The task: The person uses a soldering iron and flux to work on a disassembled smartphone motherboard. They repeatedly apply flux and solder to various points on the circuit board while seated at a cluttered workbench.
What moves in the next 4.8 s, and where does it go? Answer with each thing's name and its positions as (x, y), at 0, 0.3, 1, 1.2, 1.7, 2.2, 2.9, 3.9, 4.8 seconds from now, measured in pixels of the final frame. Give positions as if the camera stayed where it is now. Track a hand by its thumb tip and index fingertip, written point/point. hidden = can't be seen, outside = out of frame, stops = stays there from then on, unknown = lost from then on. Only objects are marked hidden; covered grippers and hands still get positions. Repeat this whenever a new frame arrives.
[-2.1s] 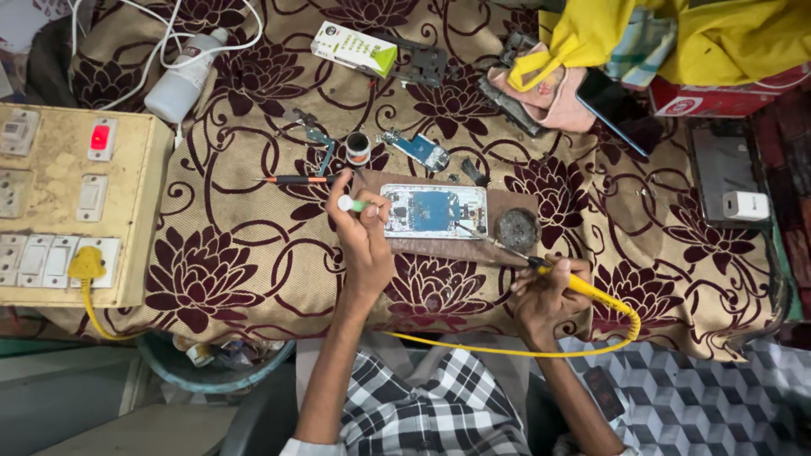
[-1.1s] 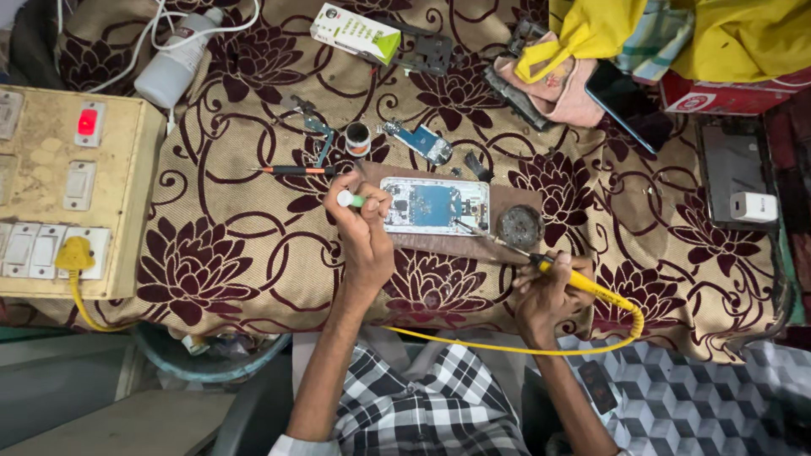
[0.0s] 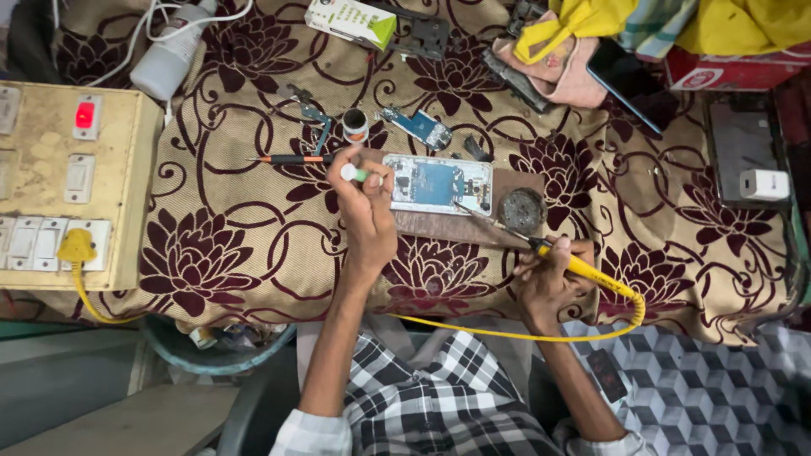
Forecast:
left hand: (370, 174)/(364, 146) (376, 179)/(367, 148) (373, 179)/(375, 162) (375, 180)/(375, 170) (376, 182)/(377, 174) (380, 179)/(380, 173) (379, 181)/(380, 178) (376, 178)/(375, 166) (377, 180)/(377, 176)
right hand: (567, 240)/(559, 245) (579, 244)/(566, 247) (570, 239)/(558, 240) (567, 239)/(557, 240) (570, 239)/(557, 240) (567, 234)/(553, 238) (562, 238)/(550, 244) (545, 246)/(553, 234) (566, 235)/(549, 239)

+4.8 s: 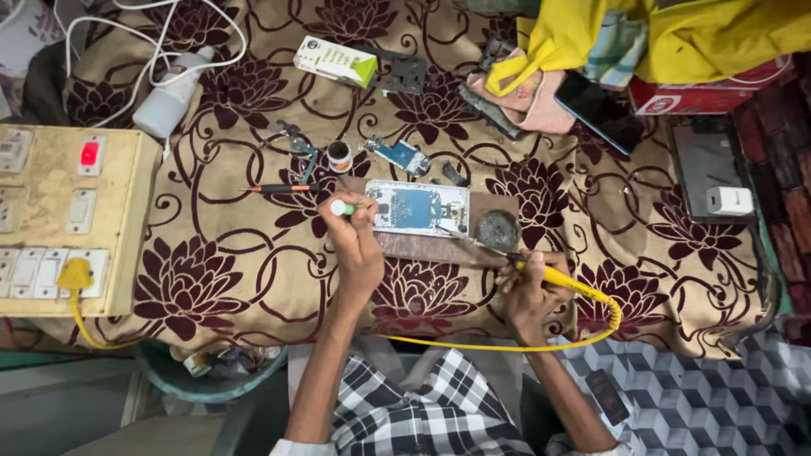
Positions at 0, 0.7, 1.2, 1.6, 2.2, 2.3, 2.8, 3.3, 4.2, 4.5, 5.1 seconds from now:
green screwdriver with white cap: (351, 209) (358, 210) (362, 212) (354, 214) (349, 213) (345, 214) (406, 194) (403, 195) (401, 187) stops
left hand: (357, 208)/(357, 203) (365, 210)/(364, 205) (367, 211)/(368, 204) (361, 213)/(361, 206) (356, 212)/(358, 210) (350, 210)/(357, 209) (414, 194)/(414, 190) (412, 194)/(411, 191) (405, 190)/(409, 189) stops

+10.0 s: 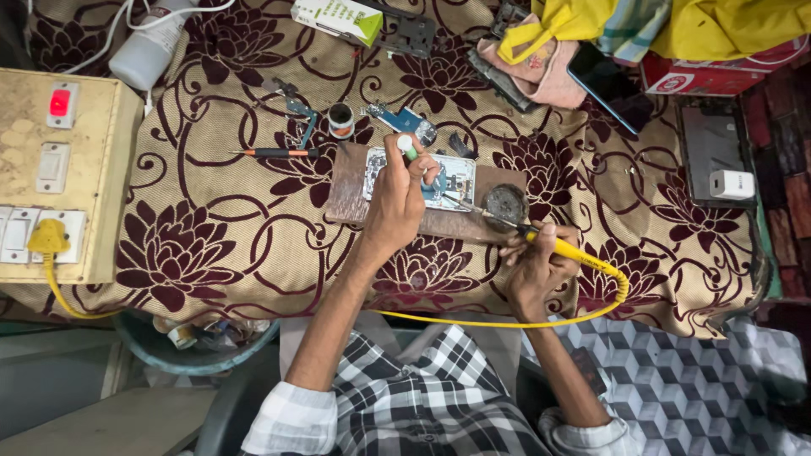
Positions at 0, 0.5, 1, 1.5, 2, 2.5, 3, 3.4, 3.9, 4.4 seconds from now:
yellow soldering iron: (532, 236) (533, 238) (543, 246) (594, 241) (607, 258) (594, 282) (591, 296) (597, 286) (593, 302) (611, 307)
green screwdriver with white cap: (412, 155) (415, 154) (410, 166) (429, 178) (492, 215) (488, 249) (477, 270) (479, 281) (481, 288) (484, 302)
round dark metal flux tin: (503, 205) (503, 205) (503, 205) (503, 205) (504, 204) (517, 200) (504, 204) (505, 209) (515, 217) (517, 224)
left hand: (421, 154)/(422, 152) (425, 154)/(422, 153) (415, 162)/(423, 157) (437, 186)/(443, 174) (512, 225)/(484, 183) (512, 222)/(504, 173) (494, 229)/(481, 191) (499, 230)/(484, 197) (500, 243)/(481, 209) (495, 245)/(494, 227)
right hand: (551, 229)/(538, 229) (551, 230)/(539, 231) (561, 236)/(543, 235) (620, 244)/(605, 242) (638, 256)/(629, 257) (601, 294)/(617, 286) (614, 294)/(612, 292) (610, 285)/(600, 281) (619, 302)/(618, 295) (639, 292)/(622, 310)

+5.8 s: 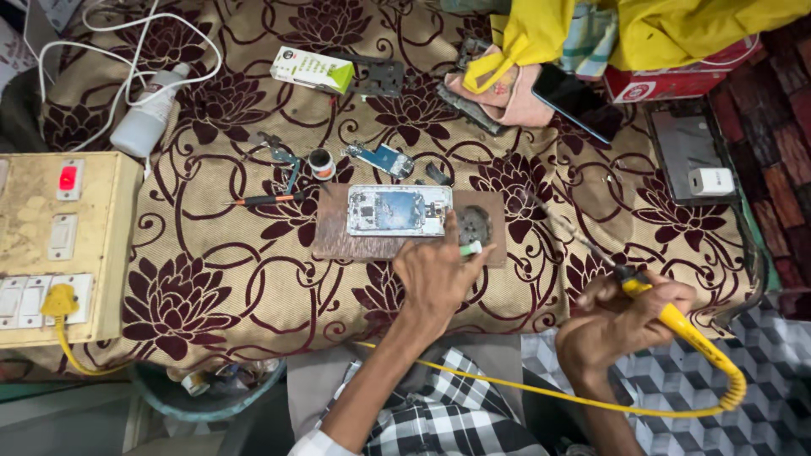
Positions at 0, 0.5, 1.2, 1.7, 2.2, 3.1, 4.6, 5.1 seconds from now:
yellow soldering iron: (634, 285) (523, 256) (496, 263) (500, 253) (492, 260) (488, 258) (459, 188) (479, 219)
green screwdriver with white cap: (465, 250) (341, 229) (323, 221) (336, 206) (332, 207) (344, 199) (341, 218) (341, 217)
left hand: (491, 250)/(450, 209) (365, 210)/(322, 196) (338, 212)/(335, 201) (323, 200)/(323, 185) (322, 194)/(319, 180) (348, 201)/(332, 165) (348, 220)/(336, 200) (350, 223)/(334, 200)
right hand: (674, 294)/(649, 289) (541, 269)/(537, 251) (493, 277)/(507, 257) (502, 280)/(515, 251) (498, 267)/(504, 256) (496, 259)/(495, 252) (455, 181)/(457, 183) (485, 202)/(482, 221)

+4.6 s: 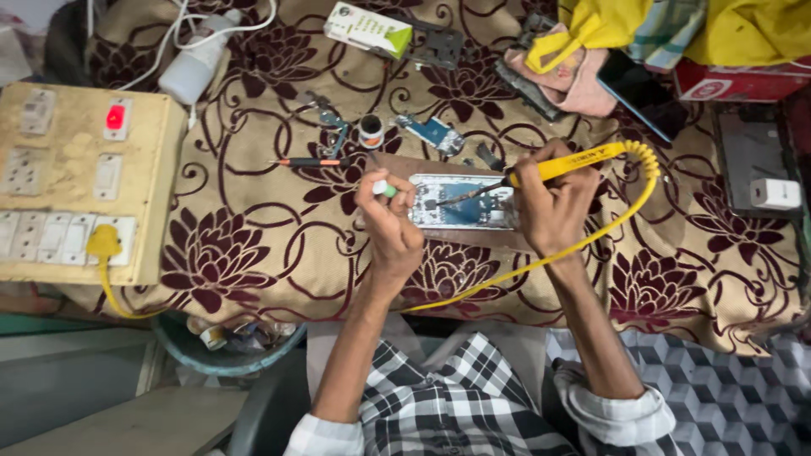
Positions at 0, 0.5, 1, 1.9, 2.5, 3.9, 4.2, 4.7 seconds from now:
yellow soldering iron: (522, 175) (535, 210) (545, 248) (522, 263) (500, 279) (530, 274) (528, 274) (522, 278)
green screwdriver with white cap: (390, 191) (390, 190) (387, 193) (398, 185) (398, 182) (381, 174) (390, 155) (414, 148)
left hand: (396, 194)/(389, 172) (397, 198)/(387, 172) (392, 192)/(386, 176) (403, 186)/(393, 157) (406, 186)/(386, 153) (388, 176)/(365, 142) (396, 159)/(371, 126) (421, 151)/(404, 118)
right hand: (519, 166)/(520, 169) (545, 193)/(539, 212) (563, 239)/(557, 245) (533, 260)/(534, 261) (513, 267)/(511, 283) (545, 260)/(543, 283) (544, 265)/(542, 286) (538, 266)/(532, 289)

